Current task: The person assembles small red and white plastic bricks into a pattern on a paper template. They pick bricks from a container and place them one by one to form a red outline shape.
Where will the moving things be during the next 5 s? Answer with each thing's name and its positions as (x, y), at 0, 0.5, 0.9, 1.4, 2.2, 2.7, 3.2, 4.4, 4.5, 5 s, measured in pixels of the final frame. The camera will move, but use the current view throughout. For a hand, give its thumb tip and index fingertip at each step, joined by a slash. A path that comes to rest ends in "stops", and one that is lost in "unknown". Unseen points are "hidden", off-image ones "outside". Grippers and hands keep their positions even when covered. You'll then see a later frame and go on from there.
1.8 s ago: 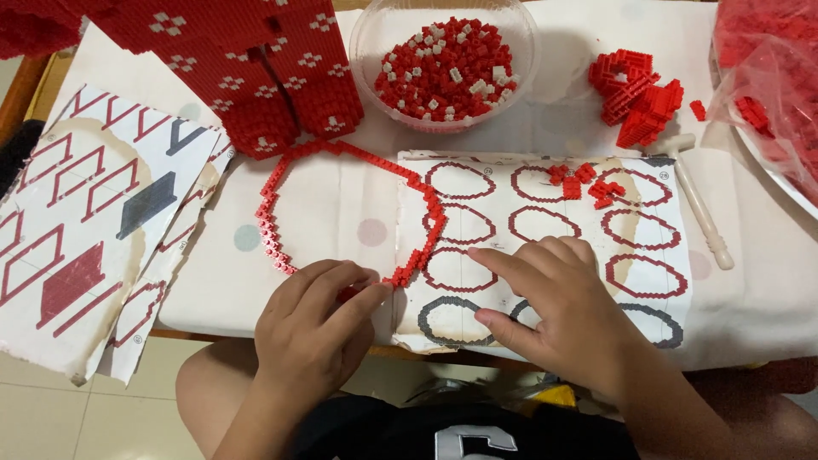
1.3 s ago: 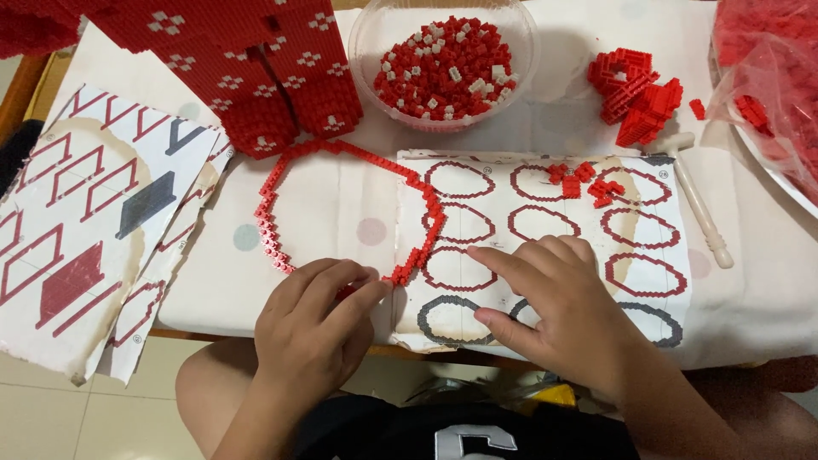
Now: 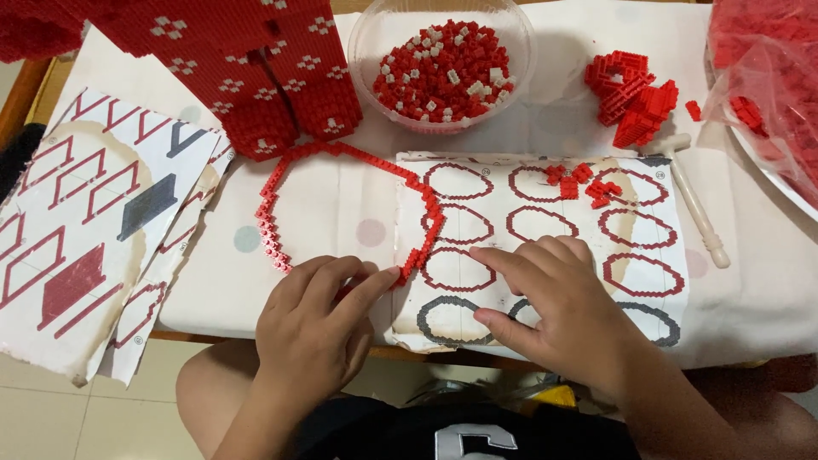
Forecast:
left hand: (345, 310)/(389, 270) (346, 298)/(392, 272) (349, 298)/(393, 273) (350, 311)/(400, 256) (364, 308)/(398, 260) (364, 306)/(398, 256) (366, 310)/(392, 264) (365, 307)/(388, 267) (366, 305)/(385, 272) (363, 310)/(378, 258)
right hand: (477, 315)/(473, 256) (478, 314)/(473, 254) (477, 315)/(473, 257) (490, 310)/(481, 255) (491, 303)/(480, 262) stops

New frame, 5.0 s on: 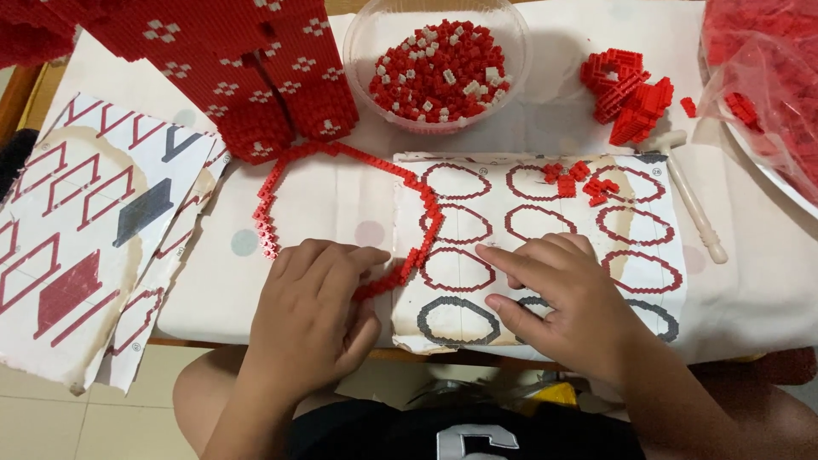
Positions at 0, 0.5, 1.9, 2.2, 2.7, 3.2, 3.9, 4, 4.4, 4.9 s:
red brick ring outline: (348, 222) (347, 222) (347, 218) (344, 221) (346, 229) (342, 241) (339, 240) (340, 240) (338, 239) (338, 233)
left hand: (364, 312)/(378, 260) (387, 305)/(401, 255) (374, 287)/(377, 265) (387, 284)/(374, 273) (389, 294)/(378, 285) (390, 305)/(377, 295) (393, 302)/(374, 301) (398, 308)/(385, 296) (405, 300)/(392, 279) (394, 297)/(393, 273)
right hand: (490, 302)/(480, 253) (490, 299)/(480, 255) (467, 320)/(436, 283) (483, 310)/(465, 301) (522, 191)/(512, 178) (453, 87)/(476, 99) (475, 144)/(477, 152) (475, 234)/(467, 231) (453, 273)/(448, 263) (460, 272)/(457, 244)

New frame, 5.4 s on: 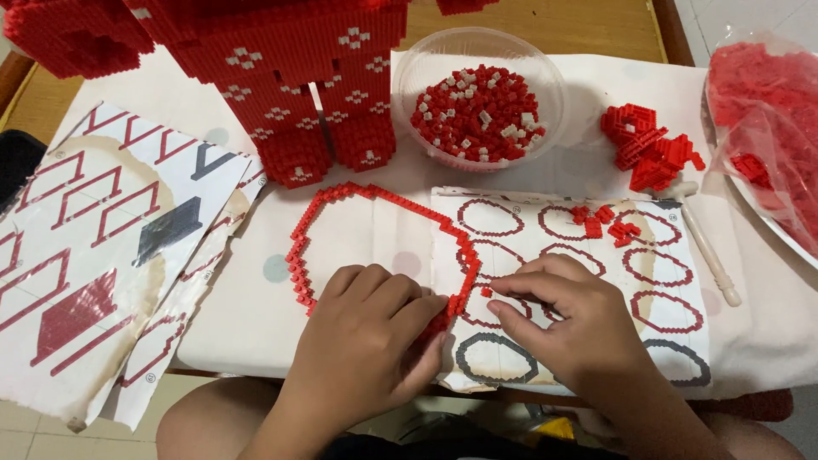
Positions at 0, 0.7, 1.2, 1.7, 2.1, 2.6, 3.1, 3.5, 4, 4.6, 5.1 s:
tiny red brick: (486, 291) (462, 300) (460, 301) (457, 300) (456, 301) (456, 303) hidden hidden hidden hidden hidden
left hand: (440, 334)/(437, 308) (443, 333)/(442, 299) (444, 330)/(441, 300) (439, 328)/(440, 302) (440, 326)/(435, 306) (441, 330)/(443, 306) (441, 332)/(443, 307) (437, 335)/(461, 296) (438, 329)/(461, 299) (434, 336)/(455, 299) (439, 335)/(447, 307)
right hand: (494, 309)/(490, 288) (466, 311)/(467, 300) (463, 311)/(466, 299) (466, 308)/(467, 304) (467, 302)/(491, 317) (494, 320)/(462, 307) (523, 325)/(495, 287) (584, 284)/(571, 271) (562, 298)/(537, 248) (559, 306)/(522, 262) (653, 271)/(646, 248)

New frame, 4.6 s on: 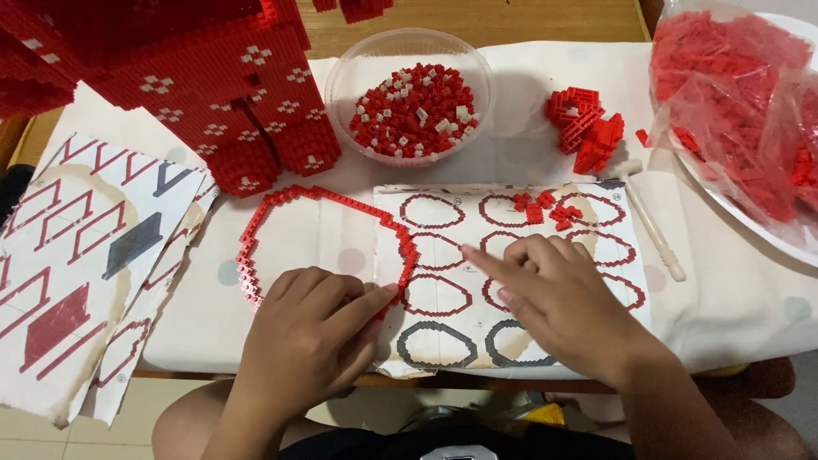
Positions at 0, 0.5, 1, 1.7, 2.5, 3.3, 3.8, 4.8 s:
red brick ring outline: (326, 263) (326, 265) (326, 268) (324, 265) (340, 277) stops
small red brick piece: hidden hidden hidden hidden hidden hidden (463, 297) (493, 343)
left hand: (374, 327)/(390, 290) (378, 325)/(381, 298) (381, 323)/(372, 306) (370, 324)/(358, 317) (385, 336)/(374, 326) (389, 329)/(379, 314) (461, 318)/(462, 285) (489, 350)/(494, 336)
right hand: (502, 291)/(465, 251) (583, 251)/(576, 228) (582, 233)/(568, 209) (576, 236)/(577, 227) (597, 227)/(584, 217) (509, 222)/(506, 191) (467, 306)/(470, 285) (492, 266)/(491, 259)

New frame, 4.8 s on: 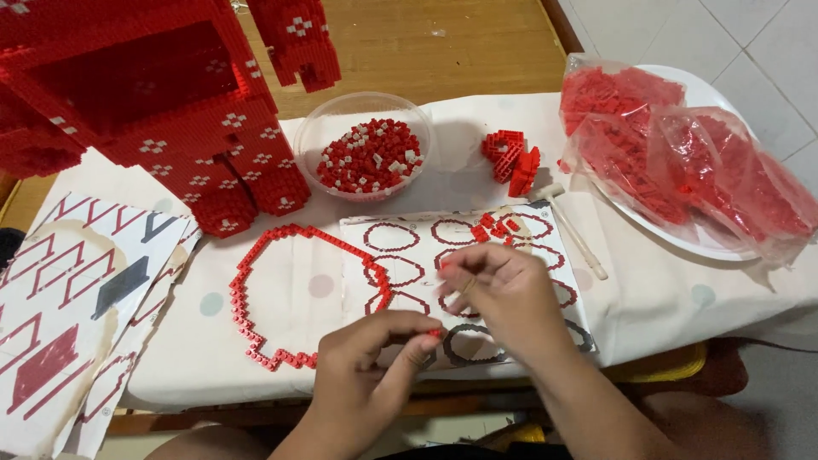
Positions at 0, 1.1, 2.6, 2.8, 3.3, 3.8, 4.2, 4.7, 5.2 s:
red brick ring outline: (309, 296) (309, 296) (291, 287) stops
small red brick piece: (437, 332) (391, 291) (443, 283) (445, 280) (433, 302) (436, 307) (414, 294) (348, 331) (348, 332)
left hand: (434, 338)/(437, 327) (371, 309)/(381, 298) (343, 348)/(328, 332) stops
right hand: (441, 276)/(440, 270) (396, 299)/(394, 284) (448, 287)/(443, 283) (451, 283)/(446, 280) (437, 305)/(429, 303) (440, 309)/(434, 305) (421, 301)/(410, 287) (354, 330)/(346, 328) (354, 331)/(346, 329)

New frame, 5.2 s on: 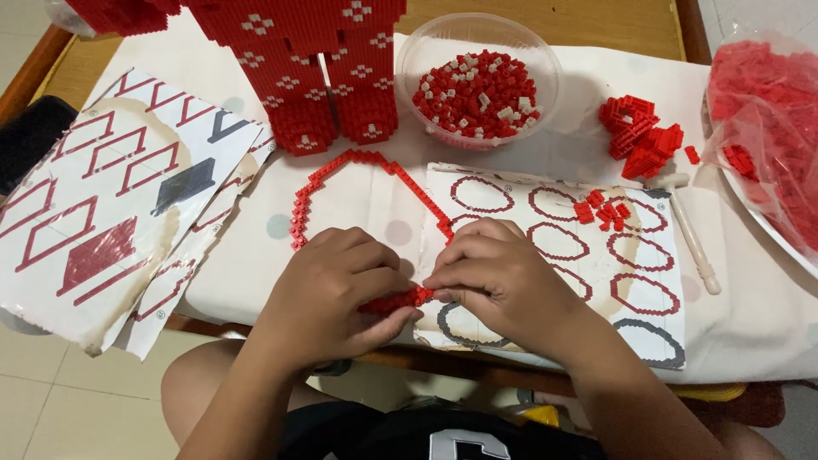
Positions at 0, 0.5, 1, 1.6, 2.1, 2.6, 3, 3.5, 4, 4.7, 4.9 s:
left hand: (416, 309)/(407, 290) (417, 309)/(408, 291) (418, 308)/(409, 289) (418, 307)/(406, 288) (418, 307)/(409, 288) (424, 306)/(427, 282) (422, 306)/(425, 282) (423, 305)/(421, 280) stops
right hand: (433, 293)/(425, 289) (440, 286)/(426, 293) (433, 286)/(426, 294) (454, 301)/(430, 293) (506, 296)/(472, 262) (540, 285)/(507, 256) (544, 279)/(507, 258) (564, 279)/(504, 258) (551, 270)/(508, 255) (571, 278)/(562, 265) (659, 233)/(655, 221)

